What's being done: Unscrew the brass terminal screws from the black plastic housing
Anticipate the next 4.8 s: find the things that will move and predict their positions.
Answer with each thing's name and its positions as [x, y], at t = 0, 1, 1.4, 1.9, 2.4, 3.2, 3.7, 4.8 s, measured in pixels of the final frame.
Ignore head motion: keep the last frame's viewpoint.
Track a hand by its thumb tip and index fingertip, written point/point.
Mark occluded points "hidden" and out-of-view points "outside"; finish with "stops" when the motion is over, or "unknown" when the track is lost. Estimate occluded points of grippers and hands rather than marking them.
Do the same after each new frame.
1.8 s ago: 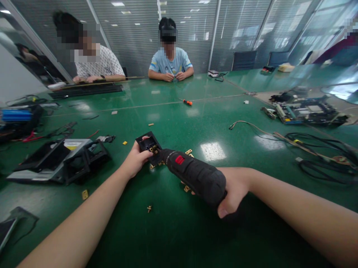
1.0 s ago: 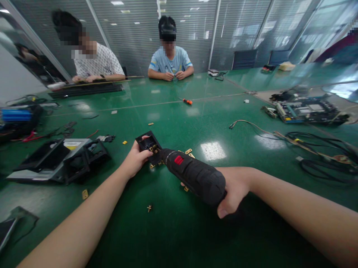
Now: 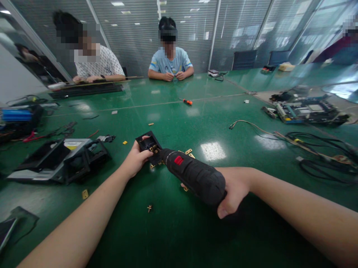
black cordless drill: [199, 177] [201, 175] [204, 171] [204, 167] [203, 167] stops
right hand: [221, 221]/[182, 183] [224, 222]/[182, 179] [227, 220]/[193, 188] [229, 217]/[198, 190] [229, 218]/[198, 191] [230, 218]/[203, 194] [229, 220]/[196, 196] [231, 220]/[190, 191]

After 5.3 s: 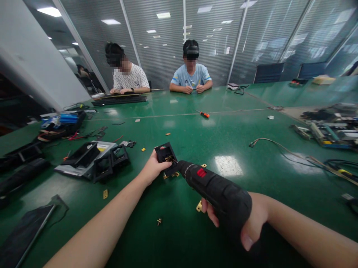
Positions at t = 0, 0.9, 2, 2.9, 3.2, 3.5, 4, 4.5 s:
black cordless drill: [222, 193] [221, 193] [216, 193] [214, 195] stops
right hand: [257, 267]/[203, 212] [259, 267]/[212, 218] [252, 261]/[219, 222] [251, 262]/[216, 222] stops

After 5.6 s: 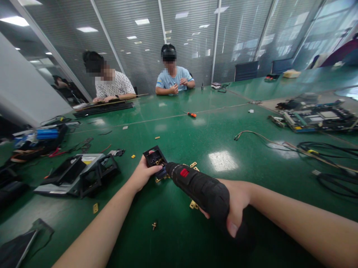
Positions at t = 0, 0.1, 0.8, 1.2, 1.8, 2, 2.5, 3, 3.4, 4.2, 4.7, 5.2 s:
black cordless drill: [203, 191] [203, 191] [203, 192] [202, 192] [203, 192] [203, 191] [203, 191] [205, 190] [205, 189] [206, 189] [208, 185] [209, 182]
left hand: [163, 167]/[155, 153] [163, 166]/[155, 153] [163, 166]/[156, 153] [163, 166]/[156, 153] [163, 166]/[155, 153] [163, 166]/[155, 153] [163, 166]/[155, 153] [164, 166]/[155, 153] [163, 166]/[155, 153] [160, 159]/[156, 153] [162, 164]/[156, 153] [161, 166]/[155, 153]
right hand: [239, 245]/[208, 217] [239, 245]/[208, 217] [240, 244]/[208, 217] [241, 246]/[208, 218] [241, 244]/[210, 218] [241, 244]/[209, 217] [242, 246]/[209, 217] [241, 244]/[210, 217] [240, 244]/[209, 216] [241, 245]/[206, 218] [243, 242]/[197, 213] [245, 240]/[196, 209]

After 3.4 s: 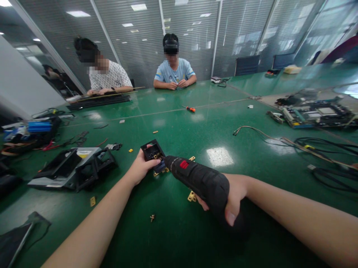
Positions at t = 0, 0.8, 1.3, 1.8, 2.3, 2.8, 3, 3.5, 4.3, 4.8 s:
black cordless drill: [203, 182] [203, 183] [206, 178] stops
left hand: [161, 161]/[153, 148] [158, 153]/[154, 147] [160, 158]/[153, 147] [158, 161]/[153, 147] [157, 162]/[153, 148] [152, 151]/[153, 147] [145, 146]/[153, 147] [149, 164]/[152, 147] [149, 162]/[153, 148] [151, 161]/[153, 147]
right hand: [236, 234]/[206, 208] [236, 235]/[203, 210] [239, 233]/[195, 206] [241, 231]/[193, 201] [241, 230]/[195, 203] [241, 229]/[197, 201] [240, 229]/[195, 201] [241, 229]/[193, 200] [240, 232]/[193, 202] [241, 232]/[195, 204]

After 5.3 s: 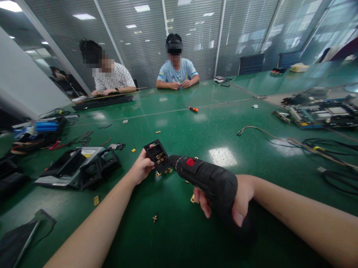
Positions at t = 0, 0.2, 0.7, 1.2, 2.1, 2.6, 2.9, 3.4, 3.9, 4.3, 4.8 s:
black cordless drill: [210, 179] [210, 180] [209, 180] [209, 182] [208, 183] [204, 185] [203, 183] [204, 180] [207, 178] stops
left hand: [153, 164]/[155, 148] [154, 166]/[156, 147] [153, 166]/[156, 146] [153, 166]/[155, 147] [153, 166]/[156, 147] [153, 166]/[155, 148] [152, 166]/[155, 147] [152, 167]/[155, 148] [153, 166]/[155, 147] [157, 161]/[155, 147] [162, 160]/[156, 147]
right hand: [247, 238]/[196, 205] [247, 237]/[197, 206] [244, 237]/[205, 207] [243, 239]/[208, 210] [243, 239]/[204, 208] [240, 239]/[207, 213] [240, 238]/[206, 214] [241, 235]/[195, 208] [242, 232]/[195, 208] stops

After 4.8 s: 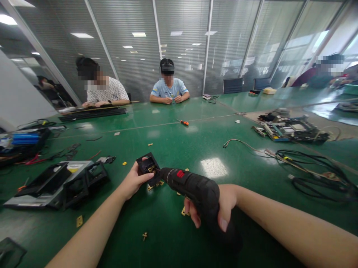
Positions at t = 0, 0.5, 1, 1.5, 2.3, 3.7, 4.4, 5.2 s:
right hand: [231, 239]/[187, 217] [231, 242]/[197, 221] [231, 242]/[192, 214] [230, 243]/[191, 215] [232, 243]/[193, 217] [232, 245]/[193, 218] [229, 247]/[200, 223] [229, 248]/[200, 224]

